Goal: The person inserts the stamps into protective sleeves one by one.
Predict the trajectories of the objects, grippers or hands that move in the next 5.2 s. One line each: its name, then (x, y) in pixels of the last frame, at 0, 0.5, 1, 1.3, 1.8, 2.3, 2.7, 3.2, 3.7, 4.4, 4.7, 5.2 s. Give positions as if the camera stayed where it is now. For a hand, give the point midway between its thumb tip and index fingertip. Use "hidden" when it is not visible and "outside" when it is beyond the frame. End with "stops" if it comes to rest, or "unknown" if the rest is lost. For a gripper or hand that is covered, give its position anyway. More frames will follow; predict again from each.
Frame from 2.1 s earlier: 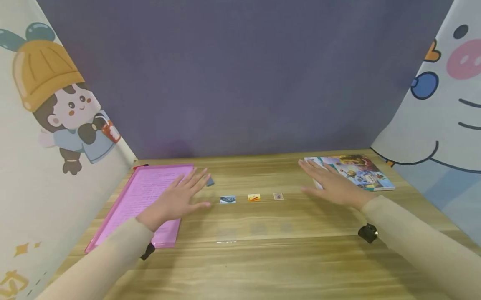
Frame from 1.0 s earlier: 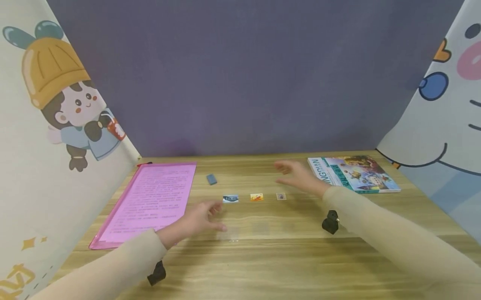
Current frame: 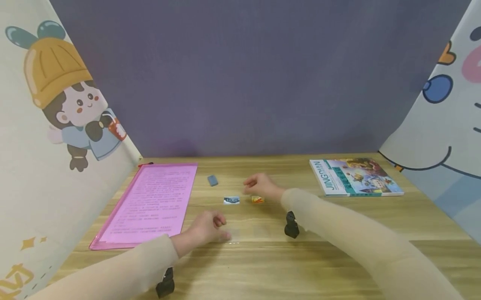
blue and white stamp: (232, 200) (231, 200) (230, 200) (230, 199) (229, 200) (230, 200) (233, 198) (242, 186) (256, 175) (267, 173) stops
clear plastic stamp sleeve: (232, 236) (232, 236) (232, 234) (233, 234) (232, 233) (233, 234) (232, 224) (233, 204) (238, 189) (249, 177) stops
left hand: (229, 234) (230, 236) (230, 236) (230, 237) (231, 237) (231, 237) (231, 223) (231, 202) (239, 187) (250, 177) stops
right hand: (245, 189) (237, 196) (235, 200) (235, 202) (234, 202) (234, 203) (235, 202) (243, 188) (258, 174) (271, 172) stops

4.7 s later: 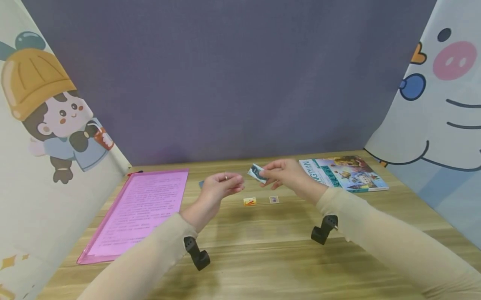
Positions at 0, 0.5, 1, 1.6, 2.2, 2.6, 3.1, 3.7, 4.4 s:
clear plastic stamp sleeve: (240, 179) (240, 179) (240, 179) (240, 178) (240, 178) (245, 179) (248, 179) (249, 174) (251, 172)

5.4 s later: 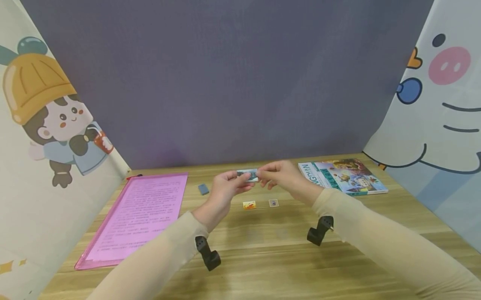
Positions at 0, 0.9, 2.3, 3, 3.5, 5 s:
blue and white stamp: (250, 175) (251, 174) (247, 175) (240, 177) (232, 181) (217, 203)
clear plastic stamp sleeve: (248, 175) (250, 174) (247, 175) (239, 177) (232, 181) (217, 203)
left hand: (252, 175) (241, 176) (238, 177) (231, 178) (223, 181) (208, 207)
right hand: (258, 174) (262, 174) (259, 168) (251, 176) (243, 180) (226, 205)

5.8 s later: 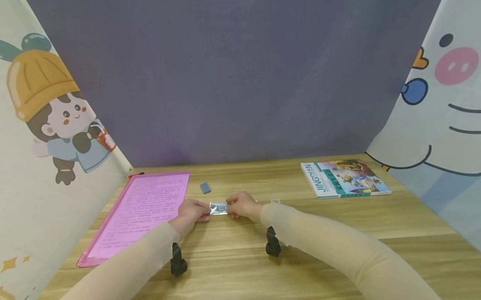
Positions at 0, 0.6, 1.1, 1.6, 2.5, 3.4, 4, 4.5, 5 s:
yellow and orange stamp: (252, 205) (252, 205) (252, 205) (252, 205) (252, 205) (249, 201) (254, 189) (258, 185) (259, 184)
clear plastic stamp sleeve: (256, 237) (256, 237) (256, 237) (256, 237) (256, 237) (256, 236) (251, 225) (247, 203) (246, 195)
left hand: (211, 212) (211, 213) (210, 210) (221, 211) (254, 235) (252, 237) (249, 225) (245, 205) (244, 196)
right hand: (228, 209) (228, 208) (236, 200) (247, 199) (257, 206) (254, 203) (259, 188) (263, 185) (265, 186)

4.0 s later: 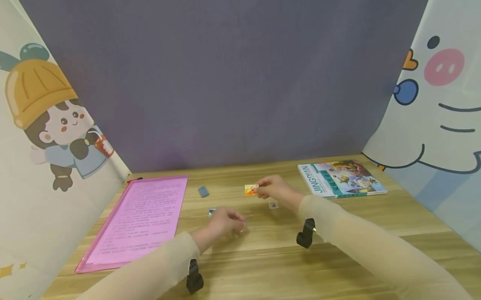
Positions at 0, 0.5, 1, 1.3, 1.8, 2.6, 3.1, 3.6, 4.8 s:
clear plastic stamp sleeve: (249, 227) (245, 205) (244, 197) (243, 196) (243, 196) (244, 197) (245, 197) stops
left hand: (247, 227) (243, 207) (241, 198) (241, 197) (242, 196) (241, 195) (244, 196) stops

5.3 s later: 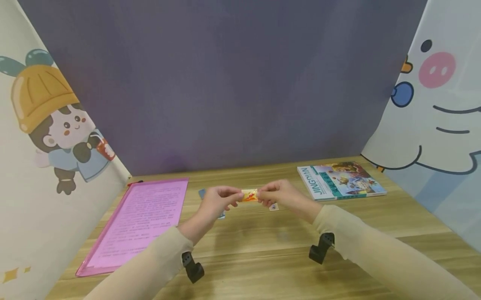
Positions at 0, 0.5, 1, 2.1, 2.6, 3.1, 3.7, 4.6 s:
yellow and orange stamp: (250, 196) (251, 197) (251, 196) (246, 202) (246, 206) stops
clear plastic stamp sleeve: (250, 196) (250, 197) (250, 196) (246, 202) (246, 206) stops
left hand: (244, 195) (244, 198) (245, 197) (240, 207) (241, 213) (242, 212) (242, 212) (277, 230)
right hand: (259, 197) (261, 198) (261, 196) (255, 205) (254, 210) (256, 211) (262, 200) (277, 206)

